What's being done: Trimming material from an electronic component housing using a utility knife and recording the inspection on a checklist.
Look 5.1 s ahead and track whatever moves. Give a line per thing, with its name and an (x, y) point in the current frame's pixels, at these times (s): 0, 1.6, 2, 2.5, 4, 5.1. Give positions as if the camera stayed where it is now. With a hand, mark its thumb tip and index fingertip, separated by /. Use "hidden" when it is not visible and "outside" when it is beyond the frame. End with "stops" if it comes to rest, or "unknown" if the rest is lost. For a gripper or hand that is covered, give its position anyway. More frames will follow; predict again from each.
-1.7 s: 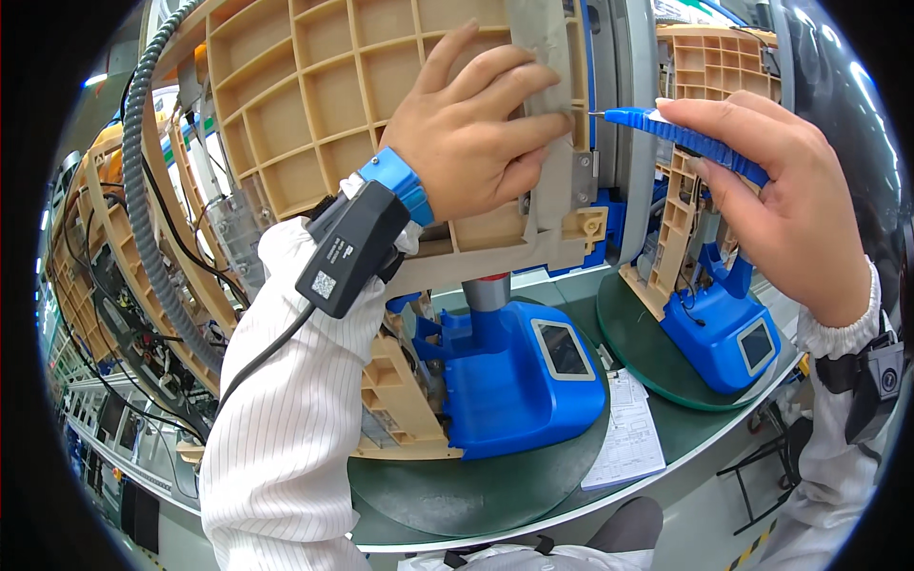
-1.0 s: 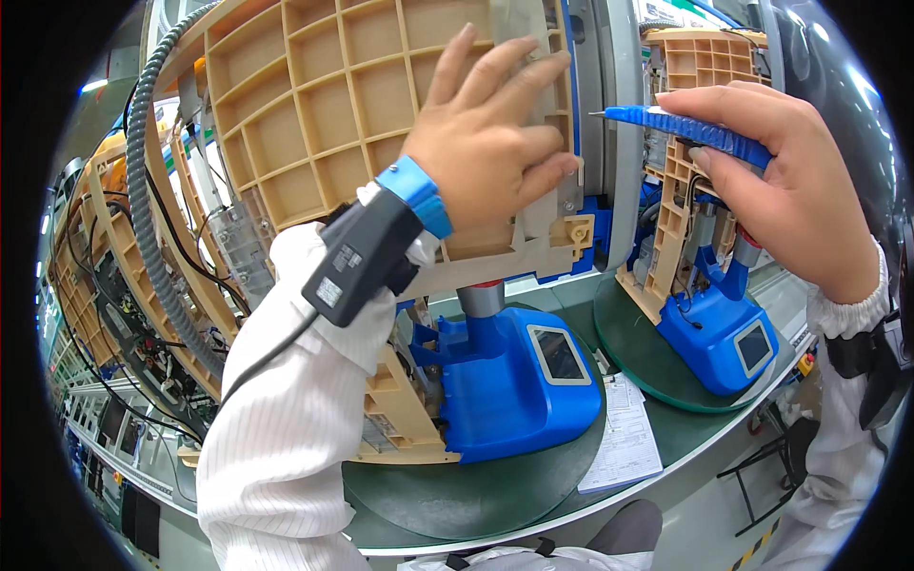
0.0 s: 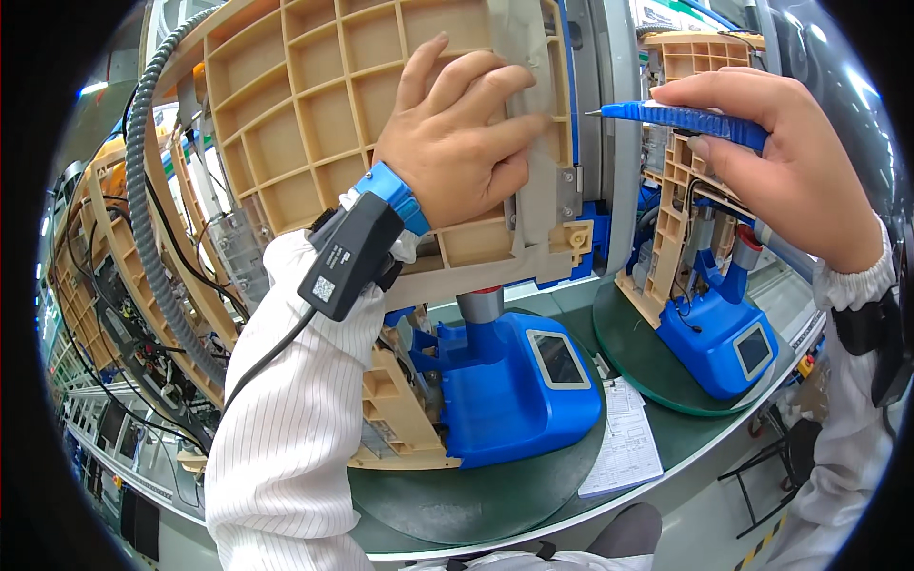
blue utility knife: (674, 117) (617, 17) outside (697, 33) outside outside
left hand: (502, 142)/(536, 126) (522, 136)/(547, 100) (531, 80)/(526, 63) (556, 130)/(541, 114) (497, 30)/(479, 38) (495, 37)/(472, 45)
right hand: (716, 139)/(678, 101) (675, 31)/(629, 16) (723, 31)/outside (741, 54)/(702, 13) (702, 24)/outside (617, 11)/outside

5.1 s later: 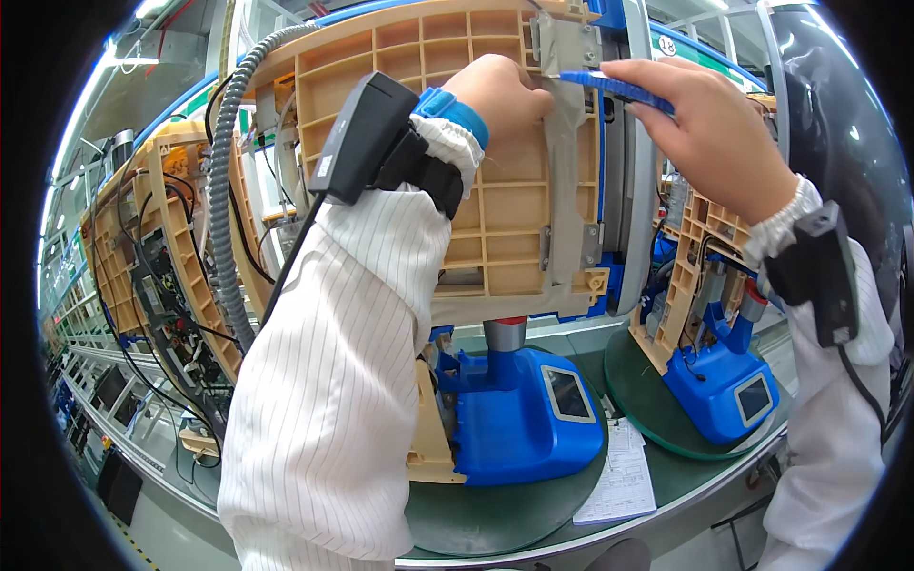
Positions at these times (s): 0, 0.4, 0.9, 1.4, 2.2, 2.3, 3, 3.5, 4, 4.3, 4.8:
blue utility knife: (611, 86) (674, 73) (708, 124) (685, 161) (621, 139) (614, 139) (646, 194) (641, 193) (637, 192) (628, 195) (639, 200)
left hand: (541, 104)/(521, 107) (537, 108)/(520, 106) (539, 116)/(554, 80) (560, 142)/(520, 106) (551, 141)/(512, 104) (553, 141)/(513, 104) (552, 157)/(519, 142) stops
right hand: (639, 98)/(615, 71) (692, 100)/(673, 66) (730, 159)/(707, 117) (706, 186)/(689, 149) (653, 153)/(627, 119) (652, 152)/(626, 119) (675, 212)/(649, 180) (676, 212)/(641, 175) (671, 209)/(635, 174) (666, 212)/(633, 175) (671, 216)/(639, 181)

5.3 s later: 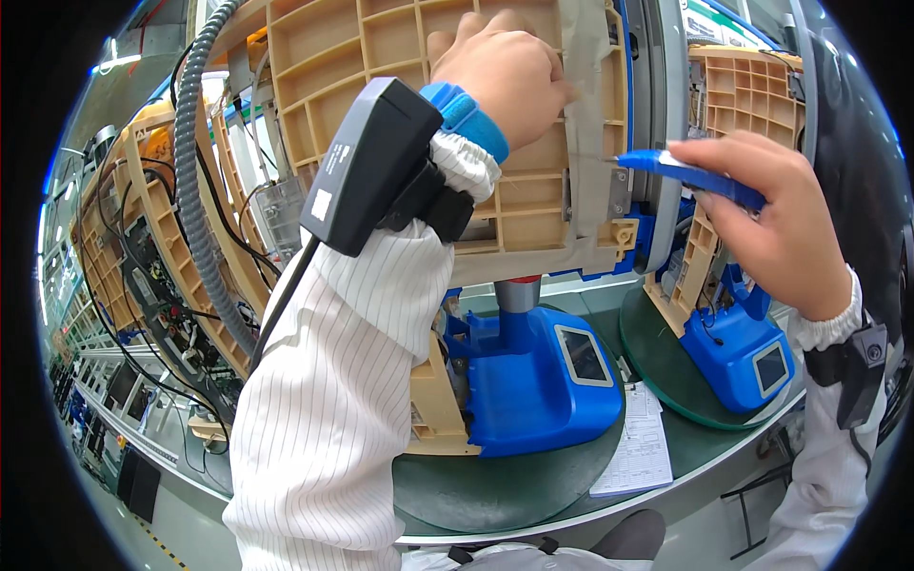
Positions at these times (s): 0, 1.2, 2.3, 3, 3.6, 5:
blue utility knife: (685, 173) (747, 475) hidden hidden hidden hidden
left hand: (565, 93)/(538, 83) (543, 94)/(526, 88) (553, 86)/(551, 64) (563, 140)/(548, 112) (533, 161)/(554, 115) (534, 172)/(552, 120)
right hand: (720, 194)/(683, 149) (752, 500)/(758, 473) unknown

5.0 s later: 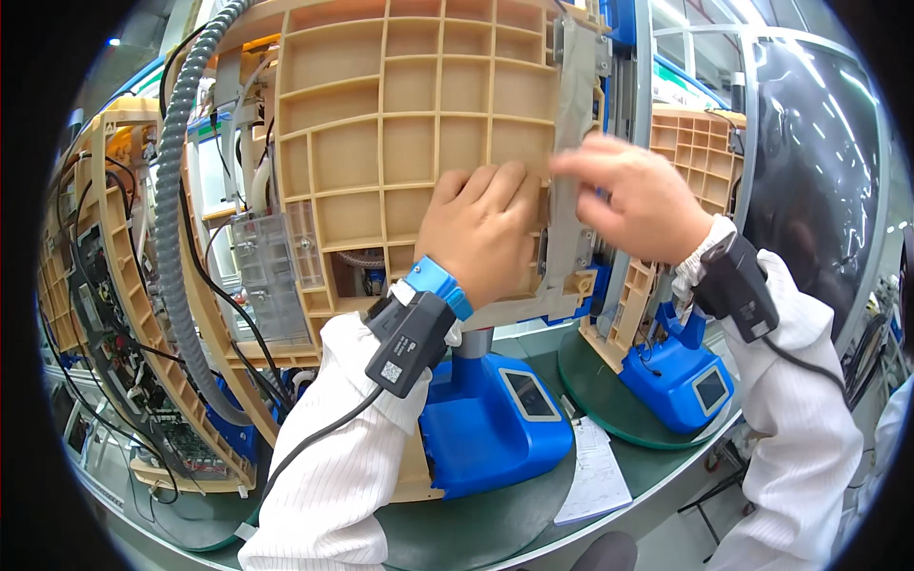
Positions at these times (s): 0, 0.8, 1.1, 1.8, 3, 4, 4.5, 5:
left hand: (517, 227)/(541, 179) (518, 229)/(544, 177) (519, 231)/(541, 178) (512, 233)/(533, 174) (519, 233)/(532, 186) (507, 225)/(538, 174) (502, 224)/(540, 185) (481, 211)/(523, 172)
right hand: (599, 183)/(560, 145) (588, 139)/(547, 90) (576, 160)/(518, 107) (539, 147)/(550, 83) (540, 137)/(552, 92) (517, 319)/(533, 260) (523, 378)/(523, 317) (514, 382)/(502, 326)

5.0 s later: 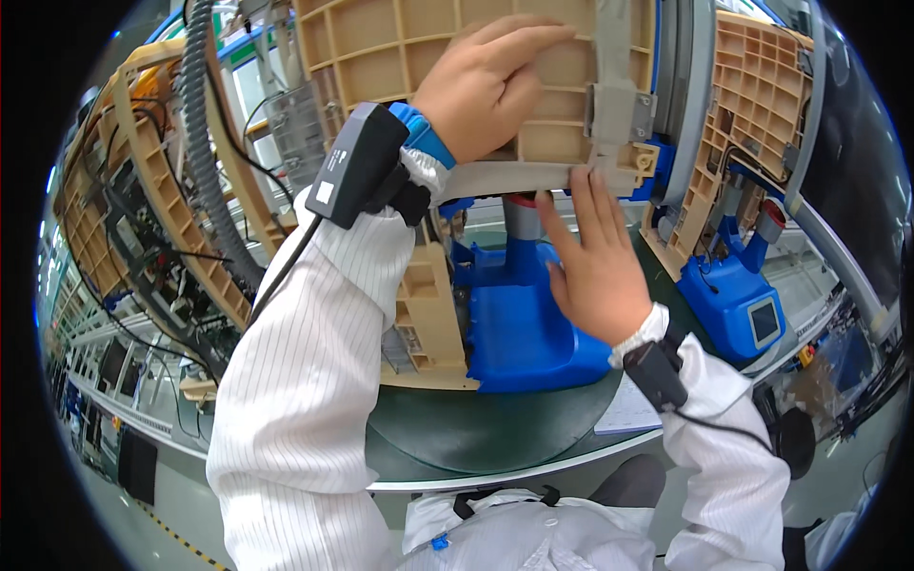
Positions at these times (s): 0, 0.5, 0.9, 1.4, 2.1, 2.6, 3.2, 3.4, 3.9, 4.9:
flat white backing paper strip: hidden (322, 450) (322, 450) (322, 450) (322, 450) (322, 450) (334, 451) (317, 451) (357, 414) outside
curled white backing paper: hidden (342, 428) (342, 428) (342, 428) (342, 428) (342, 428) (342, 428) (342, 428) (341, 389) outside
left hand: (523, 69)/(564, 33) (504, 413)/(513, 409) (503, 431)/(514, 429) (436, 437)/(443, 440) (477, 448)/(476, 447) (308, 433)/(293, 435) (330, 435)/(320, 434) (304, 443)/(301, 445) (348, 402)/(346, 403) outside
right hand: (565, 261)/(552, 195) (495, 490)/(497, 486) (506, 488)/(508, 487) (566, 493)/(560, 491) (582, 496)/(576, 493) (580, 496)/(574, 495) (576, 503)/(572, 500) (578, 503)/(574, 500) (579, 499)/(575, 497) (518, 470)/(517, 470)

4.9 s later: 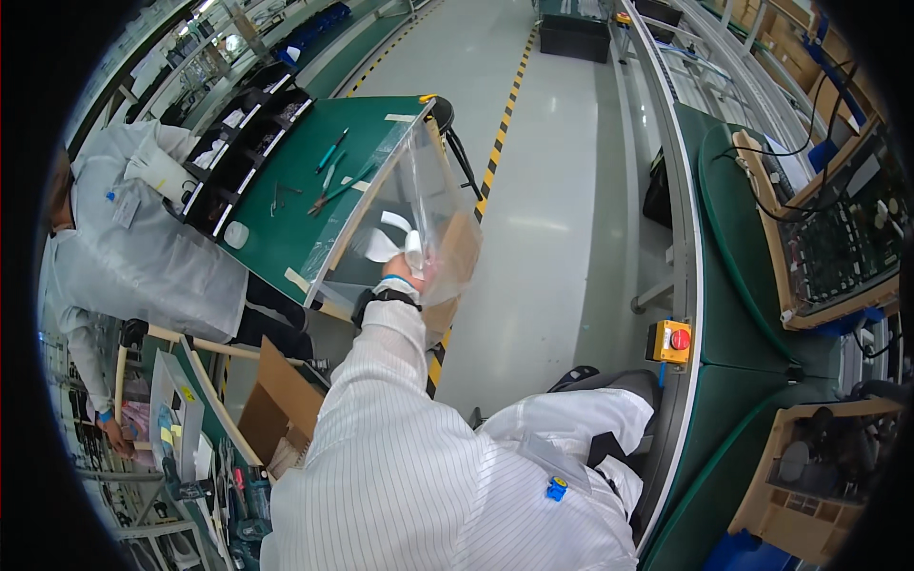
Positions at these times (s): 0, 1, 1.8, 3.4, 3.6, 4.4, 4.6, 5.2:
teal and black pen: (331, 150) (340, 143) (652, 459) hidden outside outside outside outside
left hand: (423, 260)/(417, 259) (338, 152)/(331, 162) (629, 440)/(647, 433) (623, 570)/(628, 568) outside/(662, 561) (622, 564)/(657, 554) (620, 561)/(658, 550) (629, 560)/(657, 557)
right hand: (616, 509)/(614, 505) (601, 521)/(602, 517) (628, 487)/(681, 474) outside outside outside outside outside

